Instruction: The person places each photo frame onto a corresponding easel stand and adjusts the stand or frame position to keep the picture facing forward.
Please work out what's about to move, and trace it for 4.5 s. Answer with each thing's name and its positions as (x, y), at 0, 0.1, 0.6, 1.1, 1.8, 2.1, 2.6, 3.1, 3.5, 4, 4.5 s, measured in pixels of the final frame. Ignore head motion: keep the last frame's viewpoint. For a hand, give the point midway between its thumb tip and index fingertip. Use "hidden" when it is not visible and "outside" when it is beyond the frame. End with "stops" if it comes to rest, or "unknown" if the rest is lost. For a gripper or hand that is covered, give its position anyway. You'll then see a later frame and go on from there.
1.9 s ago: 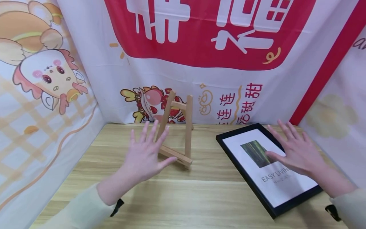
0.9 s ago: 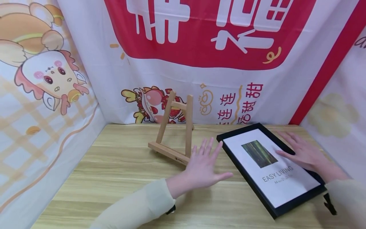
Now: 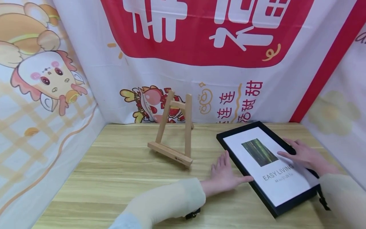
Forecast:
black photo frame: (270, 163) (270, 163) (270, 164) (263, 163) (256, 164) (256, 164) (256, 163) (255, 155) (257, 145) (244, 132) (212, 122)
left hand: (235, 162) (236, 163) (239, 166) (232, 164) (222, 159) (222, 160) (222, 160) (221, 151) (219, 140) (202, 130) (169, 125)
right hand: (279, 146) (280, 146) (280, 147) (277, 151) (278, 158) (278, 159) (279, 157) (281, 149) (289, 140) (282, 131) (251, 120)

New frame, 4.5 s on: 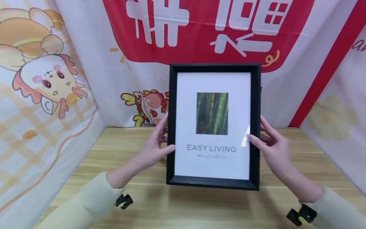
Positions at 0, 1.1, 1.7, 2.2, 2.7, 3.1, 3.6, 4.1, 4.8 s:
black photo frame: (213, 126) (180, 105) (182, 109) (181, 112) (180, 112) (181, 113) (181, 113) (180, 113) (184, 114)
wooden easel stand: (174, 134) (174, 134) (174, 134) (174, 134) (174, 134) (174, 134) (174, 134) (172, 159) (177, 161)
left hand: (170, 129) (143, 102) (147, 104) (148, 107) (148, 108) (148, 109) (145, 126) (147, 136) (151, 140)
right hand: (251, 125) (207, 117) (206, 120) (204, 122) (204, 122) (203, 123) (199, 146) (197, 151) (203, 151)

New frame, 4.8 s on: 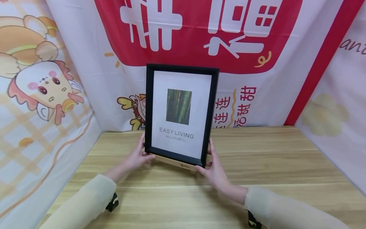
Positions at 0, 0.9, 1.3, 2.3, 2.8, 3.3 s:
black photo frame: (180, 116) (191, 115) (196, 115) (203, 115) stops
wooden easel stand: (175, 163) (191, 165) (197, 165) (202, 164) stops
left hand: (148, 143) (162, 152) (167, 152) (173, 149) stops
right hand: (200, 152) (216, 151) (221, 149) (226, 150) stops

